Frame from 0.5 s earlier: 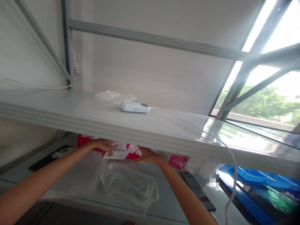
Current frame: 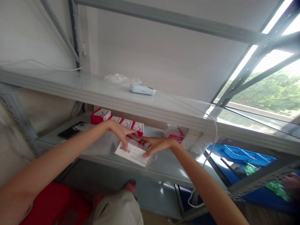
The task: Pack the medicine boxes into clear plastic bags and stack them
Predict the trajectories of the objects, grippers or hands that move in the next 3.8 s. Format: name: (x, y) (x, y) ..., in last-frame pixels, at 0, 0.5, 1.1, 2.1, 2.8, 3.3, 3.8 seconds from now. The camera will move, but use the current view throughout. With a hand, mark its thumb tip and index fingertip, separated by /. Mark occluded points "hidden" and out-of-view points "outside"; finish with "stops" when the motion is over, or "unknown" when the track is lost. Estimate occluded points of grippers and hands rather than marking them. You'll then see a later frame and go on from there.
pink and white medicine box: (134, 151) (137, 151) (133, 144) (134, 155) stops
clear plastic bag: (129, 148) (129, 148) (135, 150) (135, 141) (133, 151) (132, 149) (132, 148)
left hand: (126, 150)/(138, 139) (132, 148)/(139, 140) (123, 144)/(124, 145) (127, 120)/(127, 121) (142, 137)/(141, 137) (131, 134)/(133, 136) (131, 133)/(134, 134)
right hand: (144, 159)/(135, 139) (146, 152)/(140, 143) (138, 148)/(139, 138) (156, 127)/(153, 128) (134, 135)/(132, 135) (138, 133)/(134, 135) (140, 135)/(135, 137)

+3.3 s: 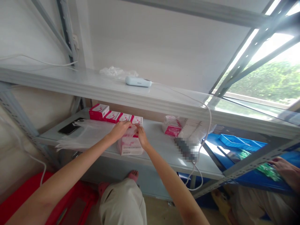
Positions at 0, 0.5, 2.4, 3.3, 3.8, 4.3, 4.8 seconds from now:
left hand: (130, 126)/(132, 128) (130, 126)/(133, 127) (137, 133)/(141, 133) (134, 135)/(135, 127) (133, 139)/(132, 138) (133, 133)/(134, 134) unknown
right hand: (137, 125)/(133, 128) (139, 127)/(133, 130) (132, 138)/(130, 138) (136, 131)/(134, 135) (134, 138)/(132, 140) (135, 137)/(132, 137) (136, 136)/(133, 136)

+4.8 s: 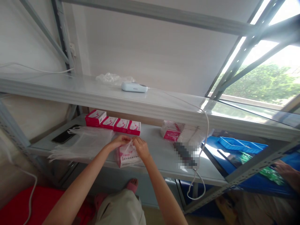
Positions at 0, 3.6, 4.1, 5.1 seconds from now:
pink and white medicine box: (129, 156) hidden hidden (173, 131)
clear plastic bag: (129, 153) hidden hidden (172, 129)
right hand: (133, 142)/(131, 143) (178, 134)/(178, 130) (177, 136)/(178, 133) (166, 139)/(167, 137)

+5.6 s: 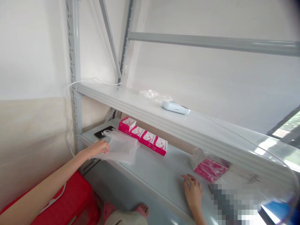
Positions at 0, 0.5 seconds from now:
left hand: (108, 152)/(107, 152) (114, 146)/(112, 146)
right hand: (185, 180)/(182, 176) (163, 178)/(160, 168)

